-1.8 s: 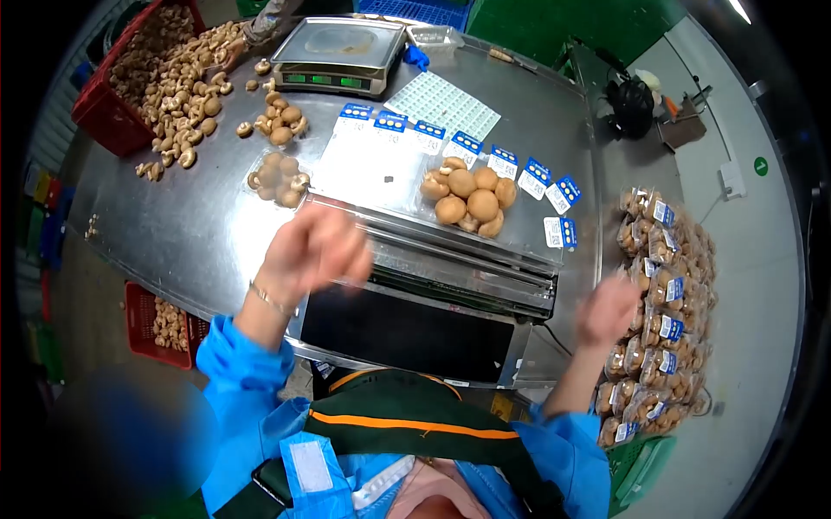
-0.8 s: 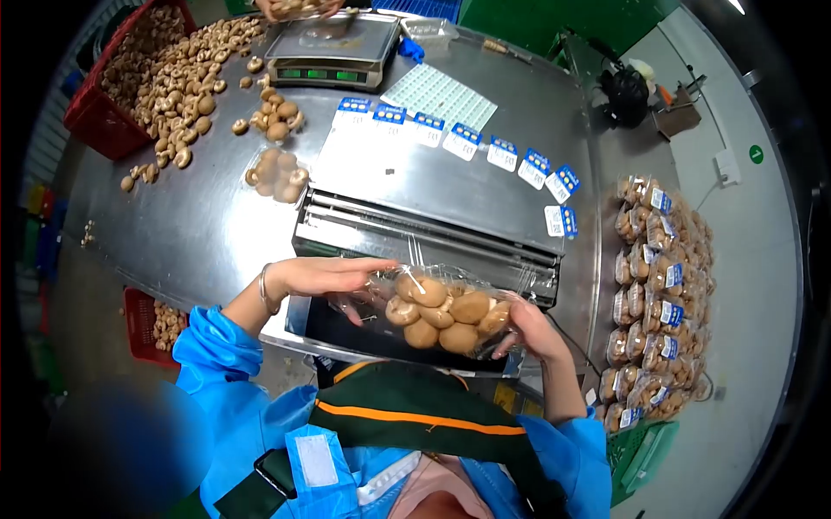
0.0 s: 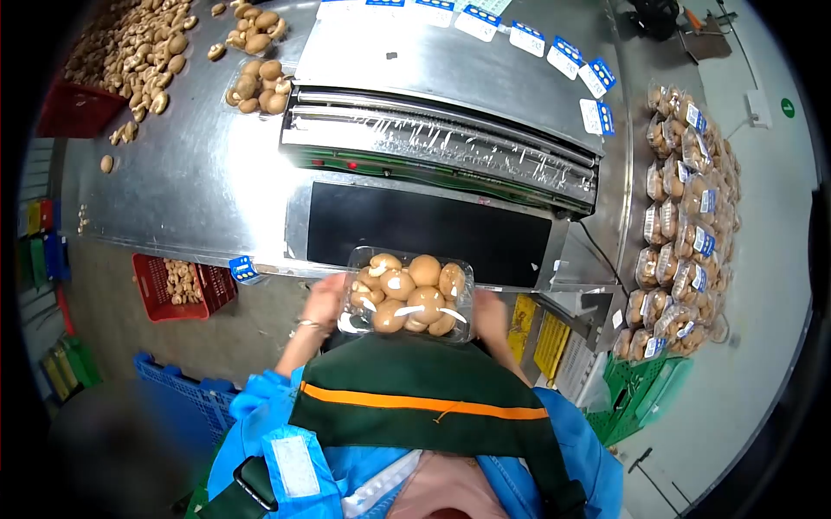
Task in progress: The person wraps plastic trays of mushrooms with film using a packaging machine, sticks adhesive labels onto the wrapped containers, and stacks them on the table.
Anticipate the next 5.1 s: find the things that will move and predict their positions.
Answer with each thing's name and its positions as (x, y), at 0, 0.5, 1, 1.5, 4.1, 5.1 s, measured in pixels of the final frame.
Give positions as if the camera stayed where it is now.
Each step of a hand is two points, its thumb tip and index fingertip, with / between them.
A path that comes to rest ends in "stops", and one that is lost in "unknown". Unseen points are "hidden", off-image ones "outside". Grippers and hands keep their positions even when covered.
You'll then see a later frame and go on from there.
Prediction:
clear tray of mushrooms: (408, 296) (418, 309) (413, 145) (474, 187) hidden hidden
clear tray of mushrooms: (260, 87) (260, 87) (260, 87) (260, 87) (260, 87) (201, 48)
blue and white adhesive label: (597, 117) (597, 117) (606, 117) (497, 196) hidden hidden
left hand: (347, 280)/(355, 279) (429, 252)/(462, 244) (356, 117)/(403, 109) (397, 161)/(465, 159) unknown
right hand: (478, 299)/(477, 302) (490, 315)/(479, 263) (620, 123)/(619, 123) (531, 200)/(565, 154) unknown

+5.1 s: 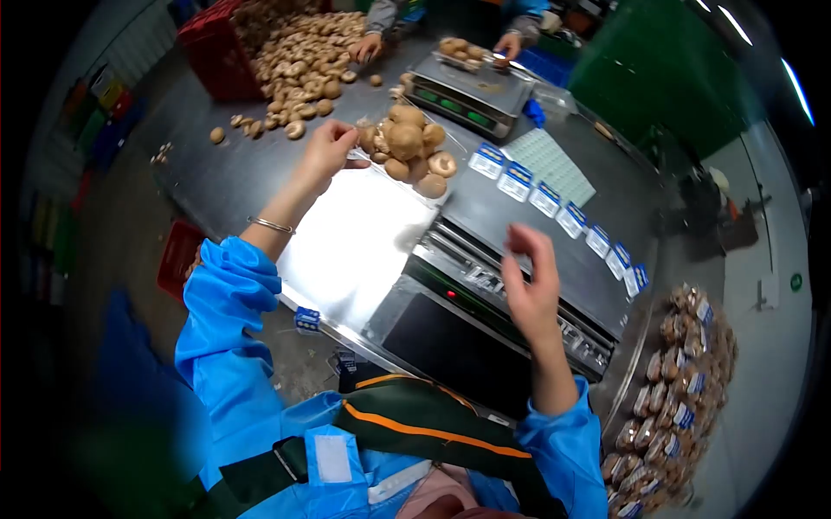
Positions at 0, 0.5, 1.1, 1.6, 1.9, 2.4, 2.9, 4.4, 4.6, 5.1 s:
clear tray of mushrooms: (408, 149) (574, 264) (577, 270) (577, 270) (580, 266) (571, 338) (501, 370) (490, 287) (511, 299) (520, 330)
blue and white adhesive label: (635, 280) (635, 280) (635, 280) (635, 280) (635, 280) (635, 280) (635, 280) (645, 276) (627, 361) (536, 340)
clear plastic wrapping film: (500, 279) (500, 279) (533, 315) (601, 297) (559, 277) (555, 294) (542, 320) stops
left hand: (360, 133)/(361, 138) (539, 253)/(532, 251) (493, 285)/(473, 277) (563, 178)/(560, 217) (575, 218)/(572, 224) (563, 281)/(552, 287) (456, 316)/(455, 327) (449, 245)/(495, 248) (474, 254)/(520, 261) (493, 301)/(532, 311)
right hand: (511, 259)/(514, 231) (581, 273)/(600, 256) (581, 343)/(586, 350) (700, 313)/(696, 320) (600, 253)/(593, 254) (613, 332)/(593, 328) (546, 399)/(533, 403) (648, 283)/(650, 279) (648, 338)/(651, 329) (497, 392)/(533, 356)

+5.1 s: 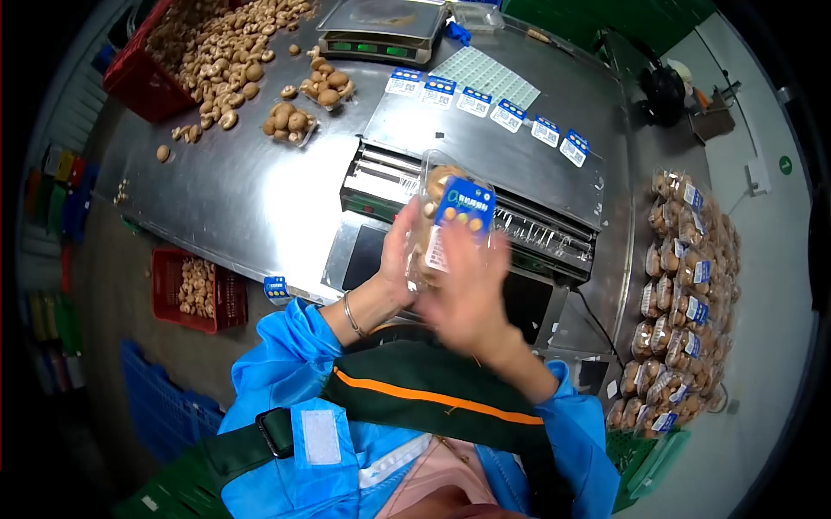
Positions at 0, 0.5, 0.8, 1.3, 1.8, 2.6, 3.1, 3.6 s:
clear tray of mushrooms: (451, 223) (648, 237) (654, 186) (635, 173) stops
clear tray of mushrooms: (288, 123) (288, 123) (288, 123) (288, 123) (293, 129) (478, 135) (510, 152) (510, 152)
blue and white adhesive label: (460, 223) (651, 239) (659, 179) (638, 164) stops
clear plastic wrapping film: (506, 226) (506, 226) (506, 226) (506, 226) (506, 226) (506, 226) (475, 212) (515, 150)
left hand: (412, 199)/(463, 202) (621, 218)/(611, 206) (504, 165)/(495, 129) (254, 164)/(246, 158) (262, 137)/(265, 131) (426, 129)/(425, 122) (421, 191)/(399, 187) (395, 43)/(412, 66)
right hand: (435, 296)/(460, 242) (662, 259)/(646, 232) (657, 202)/(648, 196) (634, 231)/(631, 233) (619, 320)/(614, 325) (566, 179)/(562, 169) (551, 240)/(560, 247) (672, 178)/(674, 186)

